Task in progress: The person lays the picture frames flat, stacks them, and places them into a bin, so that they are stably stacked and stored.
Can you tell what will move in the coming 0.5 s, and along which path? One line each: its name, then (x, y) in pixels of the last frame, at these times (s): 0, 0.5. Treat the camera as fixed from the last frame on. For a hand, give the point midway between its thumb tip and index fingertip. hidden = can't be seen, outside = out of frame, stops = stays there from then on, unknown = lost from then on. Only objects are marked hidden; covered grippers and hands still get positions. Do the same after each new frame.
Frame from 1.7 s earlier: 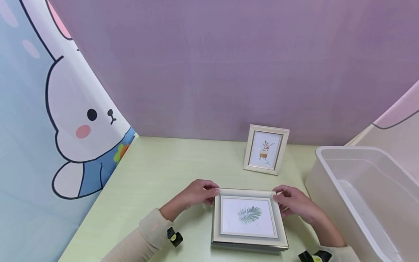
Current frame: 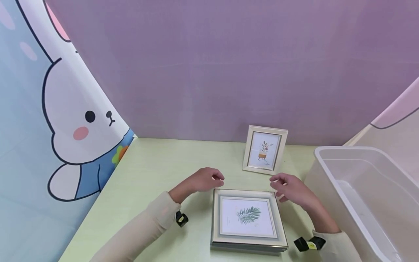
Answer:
left hand: (222, 182) (229, 163)
right hand: (269, 183) (266, 150)

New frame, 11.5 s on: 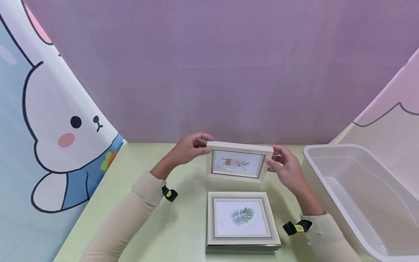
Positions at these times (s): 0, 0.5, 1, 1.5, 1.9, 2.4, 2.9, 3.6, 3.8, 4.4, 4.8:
cream picture frame with deer print: (238, 162) (238, 162) (237, 160) (237, 166) (236, 172) (239, 188) (238, 201) (239, 208) stops
left hand: (211, 146) (210, 147) (210, 144) (208, 144) (207, 151) (207, 167) (207, 181) (208, 188) (209, 189) (211, 189) (211, 191)
right hand: (266, 155) (266, 154) (267, 152) (267, 150) (265, 155) (263, 168) (261, 182) (260, 189) stops

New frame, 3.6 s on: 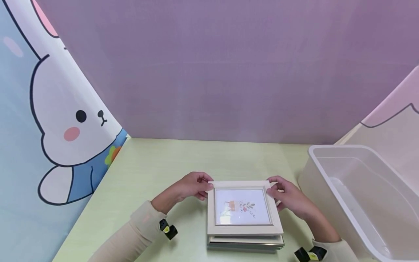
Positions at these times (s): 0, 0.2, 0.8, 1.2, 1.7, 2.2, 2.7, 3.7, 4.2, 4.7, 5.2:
left hand: (211, 185) (212, 186) (214, 186) (214, 189) (212, 194) (212, 200) stops
right hand: (264, 188) (265, 188) (265, 190) (266, 190) (266, 190) (266, 189) (269, 185) (305, 170) (325, 176) stops

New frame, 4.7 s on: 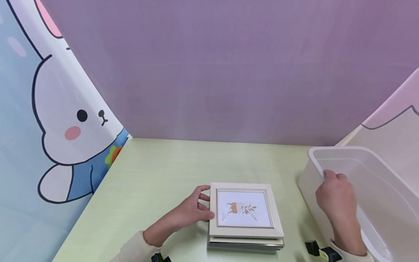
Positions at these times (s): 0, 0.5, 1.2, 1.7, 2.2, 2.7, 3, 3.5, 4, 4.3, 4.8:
white plastic bin: (367, 204) (366, 203) (360, 196) (354, 191) (346, 188) (333, 182) (323, 175) (310, 169) (309, 168) (301, 163) (291, 158)
right hand: (327, 179) (324, 178) (315, 176) (308, 175) (302, 174) (294, 173) (288, 173) (282, 171) (281, 171) (278, 171) (272, 171)

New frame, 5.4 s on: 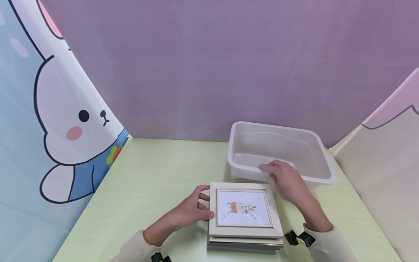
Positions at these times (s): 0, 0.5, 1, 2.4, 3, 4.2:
white plastic bin: (278, 155) (271, 154) (261, 153) (247, 151) stops
right hand: (265, 170) (260, 171) (248, 170) (233, 169) (251, 185) (261, 196)

